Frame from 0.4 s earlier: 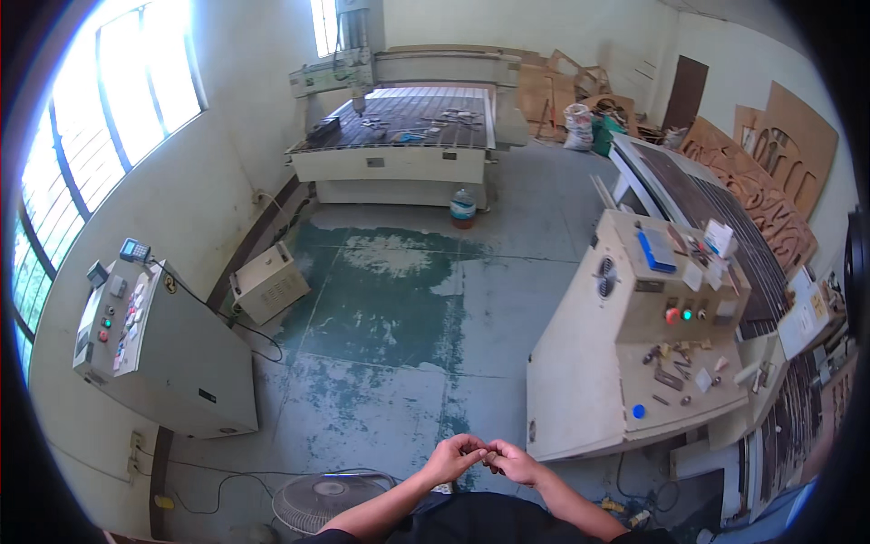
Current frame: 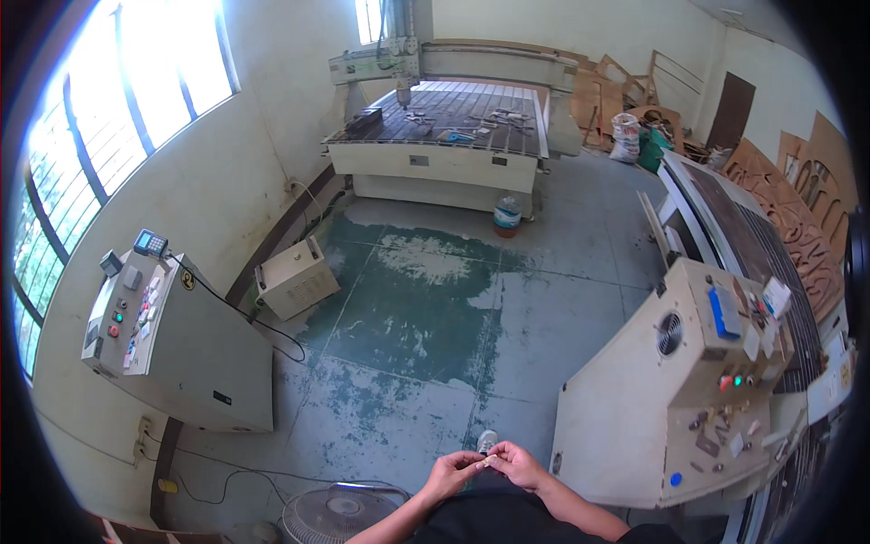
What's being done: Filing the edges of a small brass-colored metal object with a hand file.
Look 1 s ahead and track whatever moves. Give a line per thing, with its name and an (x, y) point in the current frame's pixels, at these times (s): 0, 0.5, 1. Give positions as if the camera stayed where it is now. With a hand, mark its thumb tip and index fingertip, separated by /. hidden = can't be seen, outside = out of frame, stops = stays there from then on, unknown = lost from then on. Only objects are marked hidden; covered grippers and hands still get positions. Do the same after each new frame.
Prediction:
small brass metal piece: (487, 460) (477, 366) (455, 294)
left hand: (482, 465)/(483, 458) (469, 369)/(469, 369) (443, 292)/(448, 294)
right hand: (487, 458)/(485, 454) (477, 364)/(475, 361) (451, 295)/(450, 292)

